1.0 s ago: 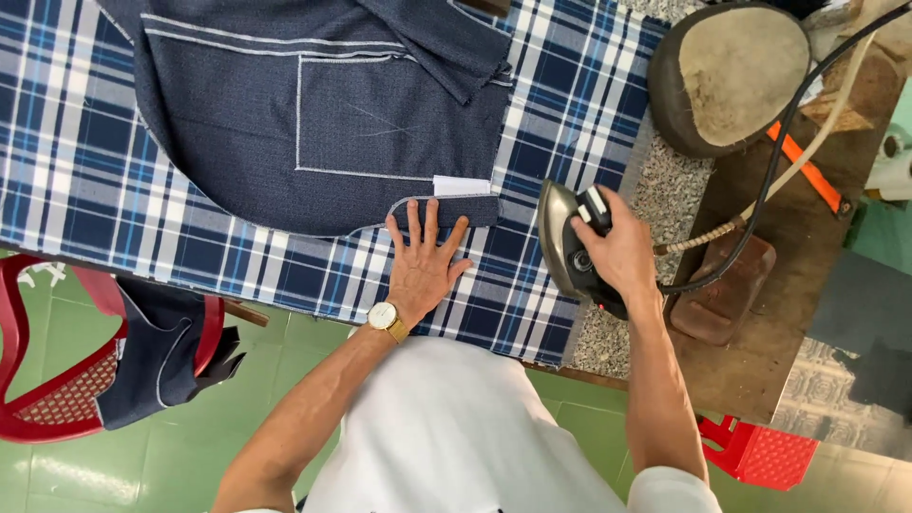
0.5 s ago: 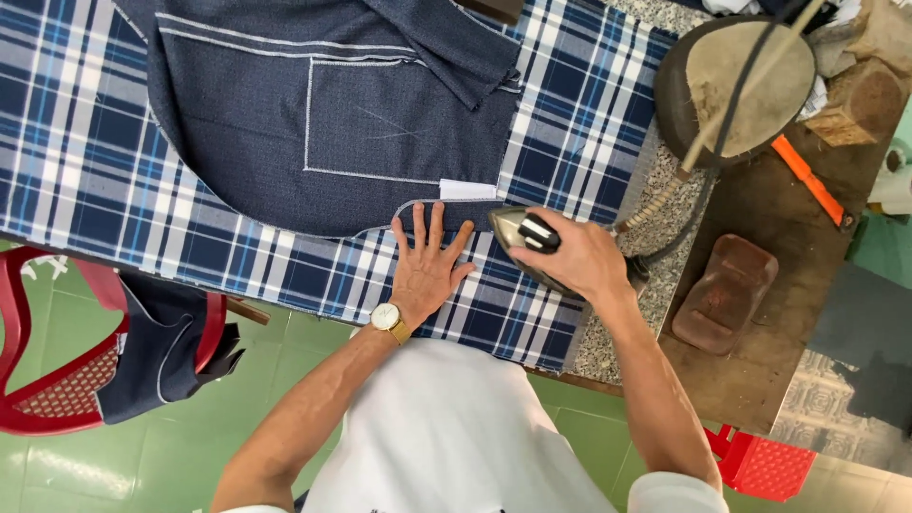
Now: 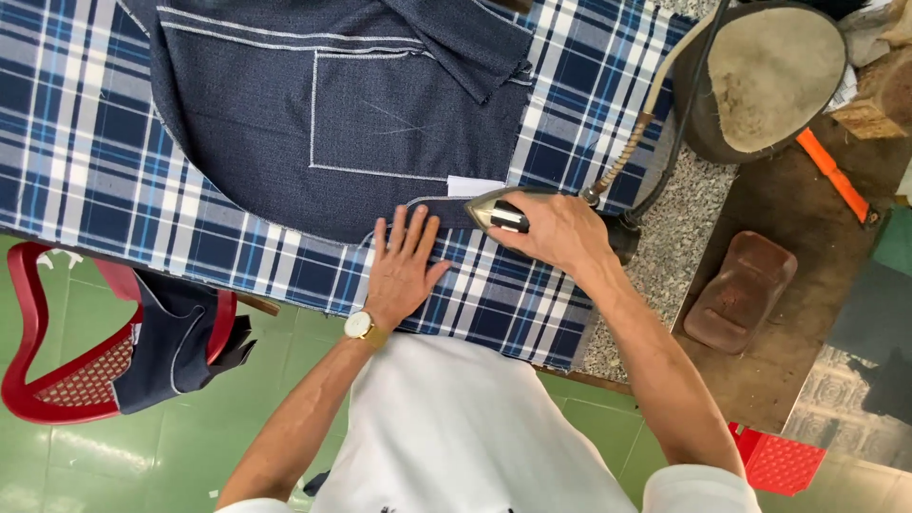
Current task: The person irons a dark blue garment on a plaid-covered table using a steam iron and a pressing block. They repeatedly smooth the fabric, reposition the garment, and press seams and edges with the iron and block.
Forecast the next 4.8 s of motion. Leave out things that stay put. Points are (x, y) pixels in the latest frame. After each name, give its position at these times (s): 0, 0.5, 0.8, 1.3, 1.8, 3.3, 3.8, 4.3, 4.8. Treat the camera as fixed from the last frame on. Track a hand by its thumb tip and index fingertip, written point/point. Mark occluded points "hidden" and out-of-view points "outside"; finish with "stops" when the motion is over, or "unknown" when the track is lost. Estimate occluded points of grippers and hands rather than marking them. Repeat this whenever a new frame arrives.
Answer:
steam iron: (539, 225) (512, 220) (491, 223) (457, 225) (470, 225) (468, 224) (467, 221) (497, 236) (588, 276)
dark rectangular pressing block: (514, 4) (514, 4) (514, 4) (514, 4) (514, 4) (213, 222) (240, 259) (343, 213) (465, 214)
left hand: (452, 262)/(438, 217) (423, 258)/(408, 215) (413, 256)/(400, 217) (362, 247)/(347, 232) (350, 114)/(335, 94) (206, 228)/(246, 217) (251, 279)/(245, 246) (339, 251)/(316, 183) (454, 245)/(470, 188)
right hand: (490, 232)/(502, 207) (466, 237)/(472, 212) (440, 237)/(442, 215) (400, 249)/(405, 218) (386, 250)/(403, 221) (391, 253)/(401, 217) (393, 239)/(420, 233) (431, 229)/(455, 241) (564, 250)/(583, 280)

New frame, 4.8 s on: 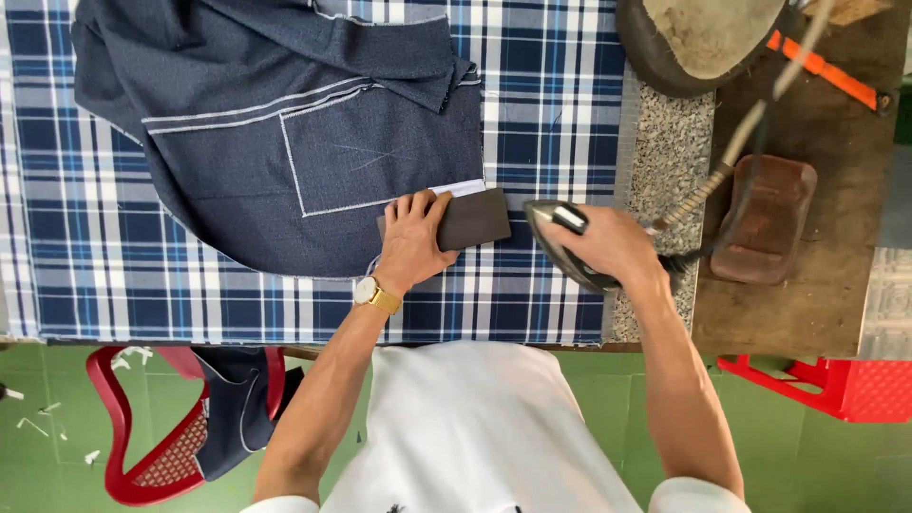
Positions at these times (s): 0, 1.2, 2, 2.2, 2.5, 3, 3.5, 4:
steam iron: (577, 245) (606, 246) stops
right hand: (546, 227)/(574, 250) (575, 214)/(603, 227) (574, 216)/(601, 217) stops

